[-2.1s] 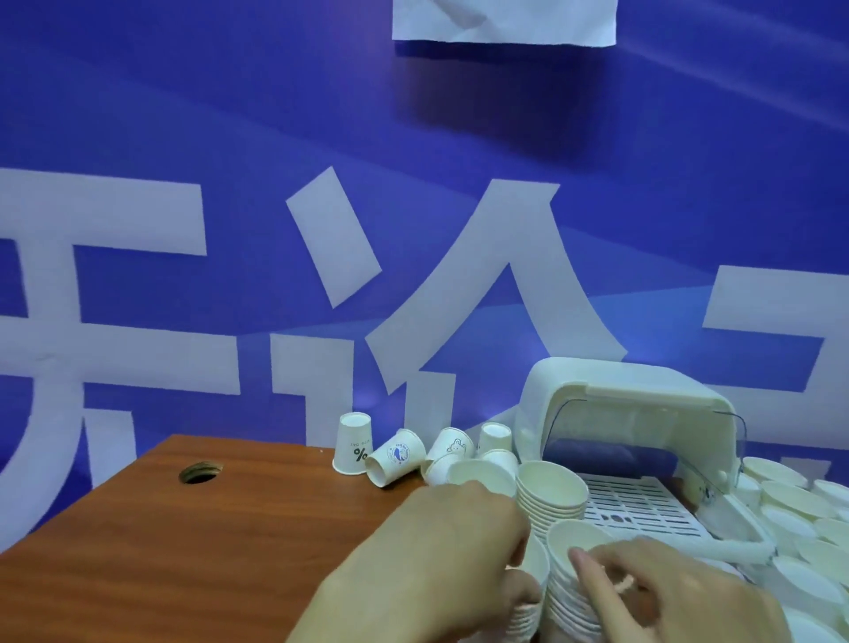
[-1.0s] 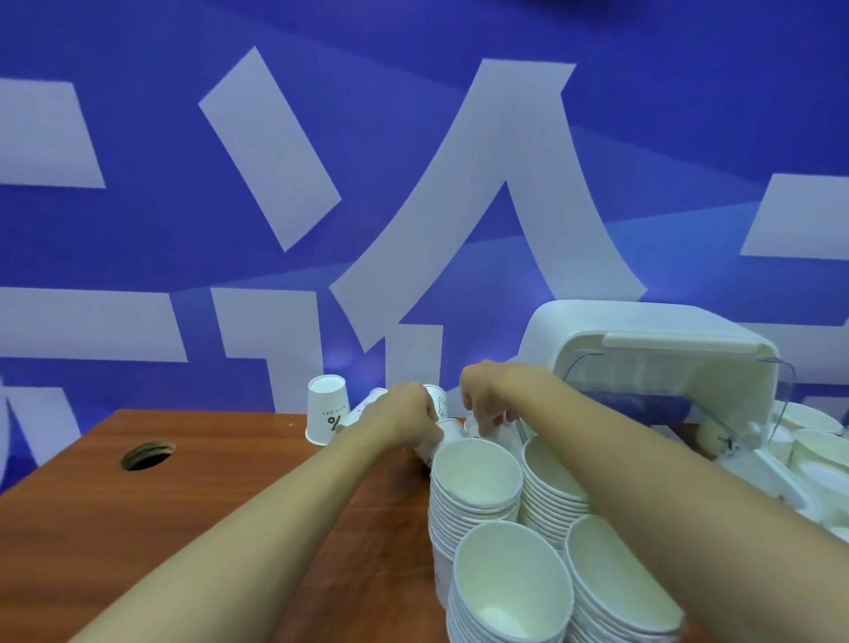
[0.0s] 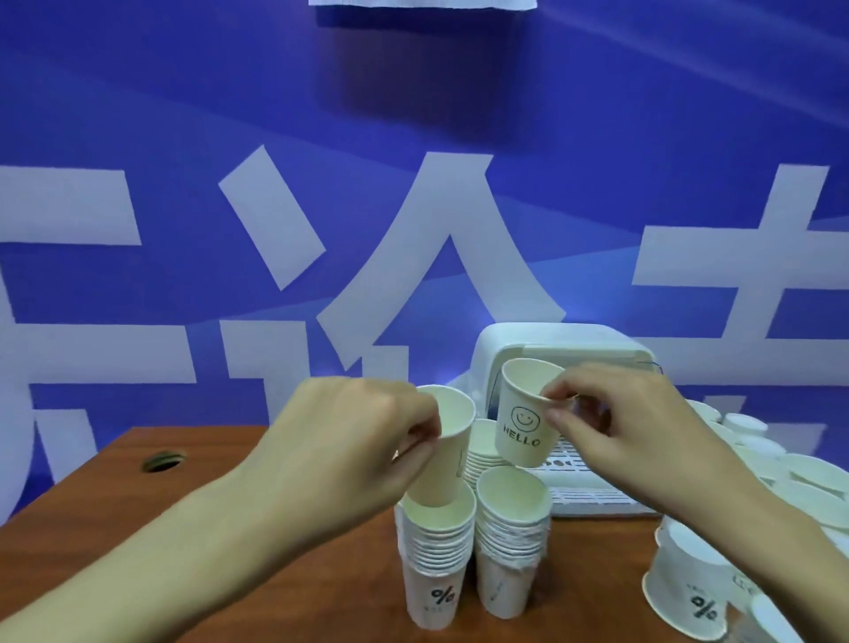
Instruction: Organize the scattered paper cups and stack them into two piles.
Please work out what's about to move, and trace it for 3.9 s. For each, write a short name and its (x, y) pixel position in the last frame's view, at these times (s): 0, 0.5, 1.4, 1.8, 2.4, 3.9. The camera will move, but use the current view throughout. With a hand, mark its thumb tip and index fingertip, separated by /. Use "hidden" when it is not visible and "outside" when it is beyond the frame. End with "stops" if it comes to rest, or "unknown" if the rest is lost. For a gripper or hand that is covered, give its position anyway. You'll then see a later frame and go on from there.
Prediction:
white paper cup: (439, 444) (450, 487) (452, 503) (445, 505) stops
HELLO smiley paper cup: (529, 412) (511, 479) (516, 501) (522, 497) stops
paper cup with line drawing: (400, 411) (400, 411) (400, 411) (400, 411) (407, 419) (411, 352)
paper cup with blue whale logo: (445, 407) (445, 407) (445, 407) (445, 407) (445, 418) (455, 324)
left hand: (433, 443)/(424, 437) (465, 516)/(435, 497) (466, 499)/(448, 482) (408, 377)/(406, 370) (414, 421)/(409, 390) (411, 341)/(411, 337)
right hand: (549, 415)/(546, 416) (522, 487)/(516, 481) (501, 487)/(511, 502) (426, 359)/(416, 366) (437, 409)/(442, 394) (462, 320)/(470, 327)

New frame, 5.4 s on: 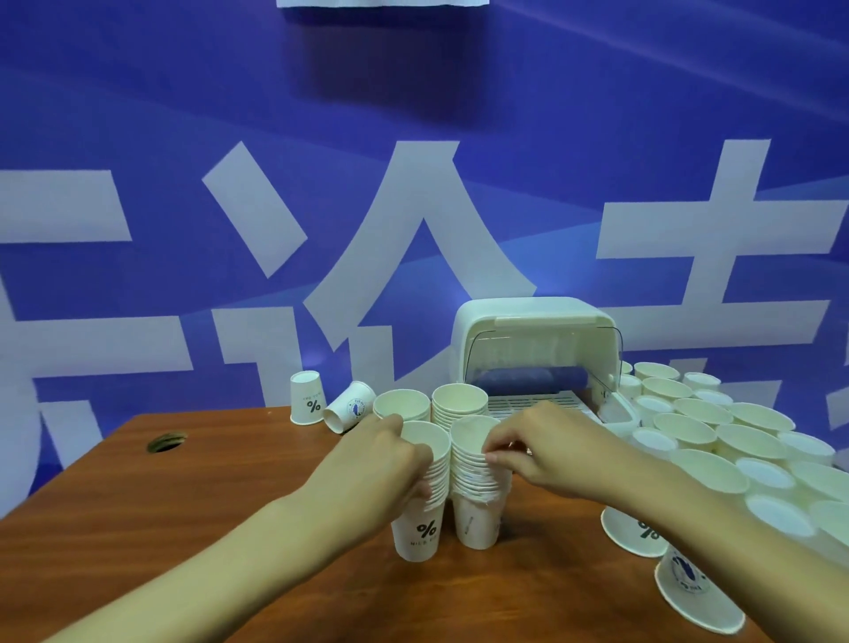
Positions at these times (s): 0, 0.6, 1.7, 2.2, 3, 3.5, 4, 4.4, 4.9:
paper cup with percent sign: (306, 398) (306, 398) (312, 401) (330, 404) (400, 415) (437, 557) (444, 575) (444, 588) (444, 588)
paper cup with blue whale logo: (349, 407) hidden (345, 407) (358, 411) (465, 349) (523, 550) (517, 568) (522, 574) (522, 574)
paper cup with percent sign: (637, 529) (637, 529) (637, 529) (637, 529) (637, 529) (637, 529) (637, 529) (637, 529) (643, 512)
paper cup with blue whale logo: (699, 586) (699, 586) (699, 586) (699, 586) (699, 586) (699, 586) (699, 586) (699, 586) (718, 585)
left hand: (434, 473)/(411, 465) (400, 394)/(397, 389) (320, 397)/(305, 380) unknown
right hand: (483, 453)/(477, 452) (448, 363)/(462, 376) (353, 404)/(364, 391) (431, 364)/(426, 359) (492, 342)/(478, 341) (550, 558)/(532, 544) (538, 564)/(520, 532) (605, 524)/(590, 490) (706, 585)/(690, 525)

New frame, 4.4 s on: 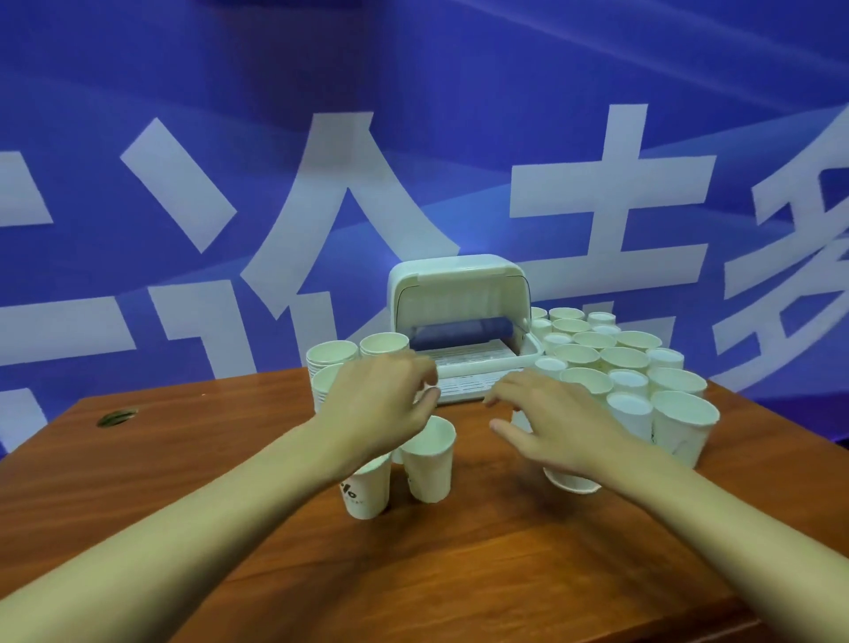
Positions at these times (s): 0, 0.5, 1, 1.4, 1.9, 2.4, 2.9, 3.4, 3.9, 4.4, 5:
paper cup with percent sign: (523, 422) (534, 410) (520, 394) (495, 434) (488, 372) (373, 358) (349, 409) (358, 442) (367, 437) stops
paper cup with blue whale logo: (573, 475) (573, 453) (549, 443) (539, 458) (531, 452) (517, 405) (427, 403) (414, 430) (421, 425) stops
HELLO smiley paper cup: (586, 383) (586, 383) (586, 383) (586, 383) (586, 383) (586, 383) (586, 383) (586, 383) (586, 383) (591, 400) (571, 427)
HELLO smiley paper cup: (629, 415) (629, 415) (629, 415) (629, 415) (629, 415) (629, 415) (629, 415) (629, 415) (629, 415) (622, 422) (622, 444)
left hand: (442, 384)/(438, 380) (541, 404)/(520, 369) (523, 414)/(522, 365) (522, 415)/(520, 381) (494, 357)/(484, 358) (380, 353)/(373, 351) (363, 419)/(355, 414) (371, 447)/(362, 445) (414, 416)/(403, 417) (580, 398)/(585, 377) (569, 402)/(568, 399)
right hand: (487, 417)/(480, 397) (566, 455)/(560, 416) (544, 461)/(561, 424) (529, 471)/(521, 415) (523, 465)/(509, 404) (511, 411)/(529, 411) (437, 415)/(442, 420) (412, 444)/(418, 439) (429, 421)/(429, 411) (609, 420)/(627, 383) (597, 485)/(620, 447)

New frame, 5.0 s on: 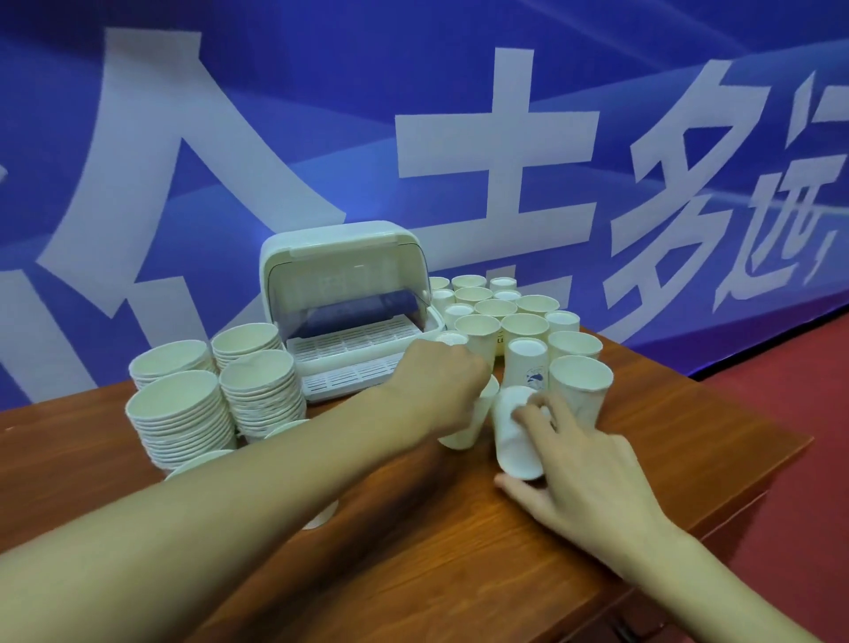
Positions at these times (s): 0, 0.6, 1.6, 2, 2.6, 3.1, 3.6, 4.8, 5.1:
HELLO smiley paper cup: (470, 412) (442, 431) (189, 428) (208, 480) hidden hidden hidden (191, 491) (191, 491)
HELLO smiley paper cup: (519, 432) (487, 425) (238, 419) (251, 460) (270, 448) stops
white printed paper cup: (451, 341) (451, 341) (451, 341) (451, 341) (451, 341) (448, 367) (458, 376) (440, 388) (350, 362)
paper cup with blue whale logo: (525, 363) (525, 363) (525, 363) (525, 363) (525, 363) (511, 372) (515, 362) (476, 408) (413, 356)
left hand: (466, 386)/(464, 382) (449, 402)/(433, 395) (195, 401)/(161, 402) (212, 478)/(172, 476) (256, 417)/(213, 427) (438, 352)/(432, 336) (463, 353)/(448, 346) (441, 391)/(429, 387) (378, 345)/(343, 346)
right hand: (498, 476)/(520, 428) (478, 417)/(482, 407) (274, 419)/(271, 414) (263, 460)/(265, 448) (288, 434)/(291, 415) (502, 376)/(514, 339) (484, 386)/(503, 367) (458, 400)/(473, 406) (406, 353)/(419, 358)

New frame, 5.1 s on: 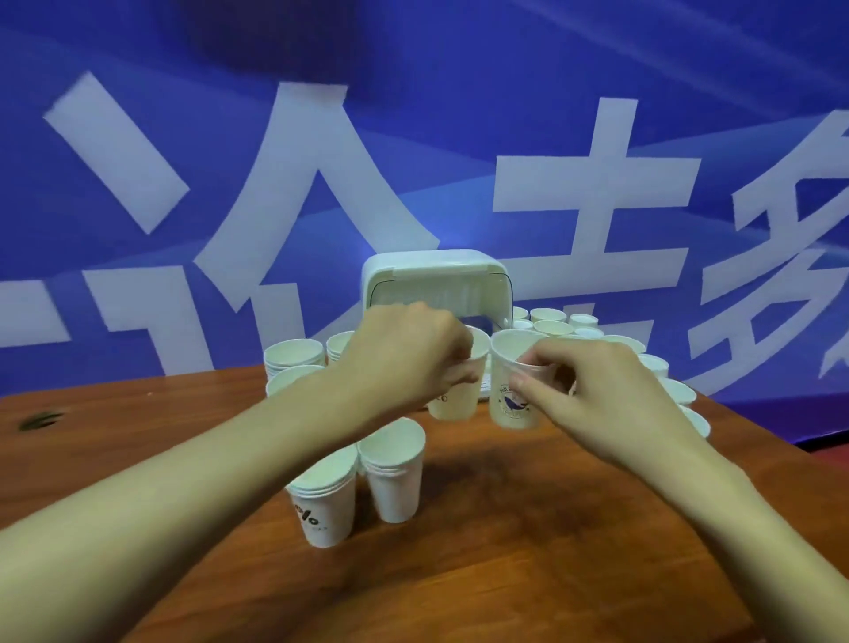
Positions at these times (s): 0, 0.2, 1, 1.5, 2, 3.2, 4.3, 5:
white printed paper cup: (458, 375) (363, 392) (309, 441) (326, 459) (312, 457) (312, 457) (312, 457) hidden
paper cup with blue whale logo: (519, 378) (444, 387) (381, 429) (379, 444) hidden (390, 444) (390, 444) hidden
NICE DAY paper cup: (694, 423) (694, 423) (694, 423) (694, 423) (694, 423) (609, 429) (299, 423) (334, 454)
paper cup with blue print: (677, 392) (677, 392) (677, 392) (677, 392) hidden (621, 375) (382, 397) (381, 435)
left hand: (487, 363)/(454, 360) (382, 389)/(353, 379) (319, 459)/(300, 447) (338, 482)/(319, 481) (576, 388)/(563, 381) (623, 420)/(619, 410) (310, 405)/(289, 400) (331, 468)/(324, 461)
right hand: (514, 374)/(523, 380) (447, 391)/(450, 390) (382, 450)/(381, 441) (377, 456)/(369, 451) (589, 392)/(580, 379) (627, 392)/(621, 394) (378, 398)/(383, 390) (366, 447)/(372, 459)

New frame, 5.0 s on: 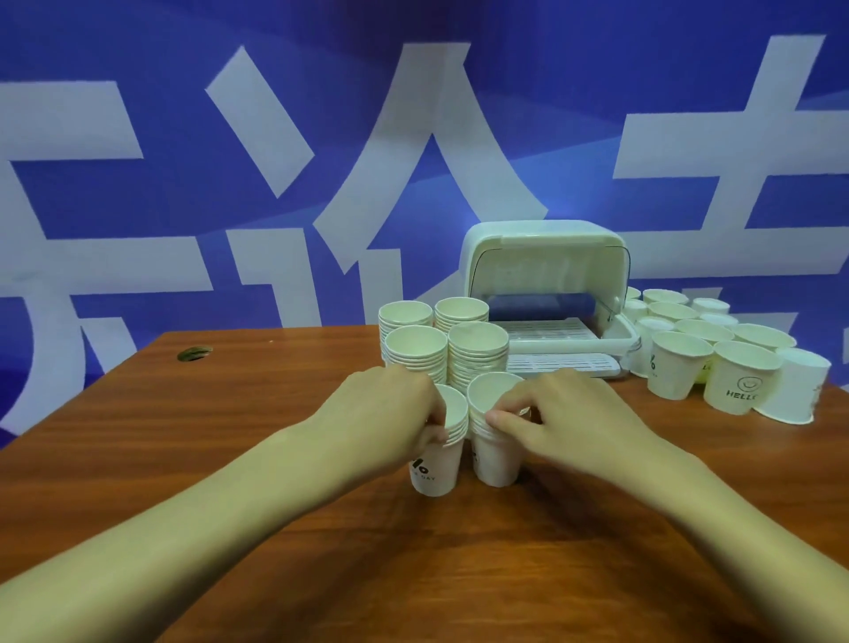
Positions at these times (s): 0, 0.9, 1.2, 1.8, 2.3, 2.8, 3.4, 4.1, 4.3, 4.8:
white paper cup with dark print: (677, 365) (681, 365) (678, 376) (682, 363) (551, 331) (452, 346) (441, 391) (452, 408) (452, 411) (440, 412)
HELLO smiley paper cup: (740, 377) (738, 364) (744, 369) (748, 362) (605, 324) (524, 319) (495, 377) (494, 398) (494, 397) (502, 397)
left hand: (448, 424)/(439, 416) (685, 337)/(690, 324) (697, 355)/(697, 343) (697, 330)/(692, 325) (564, 300)/(546, 299) (468, 303)/(456, 302) (448, 375)/(435, 377) (455, 403)/(449, 403) (454, 403)/(447, 404) (612, 334)/(593, 336)
right hand: (484, 408)/(485, 421) (716, 386)/(726, 353) (728, 391)/(740, 361) (738, 374)/(741, 364) (602, 321)/(604, 319) (527, 311)/(529, 310) (494, 383)/(492, 377) (493, 407)/(493, 412) (492, 411)/(491, 416) (628, 329)/(622, 332)

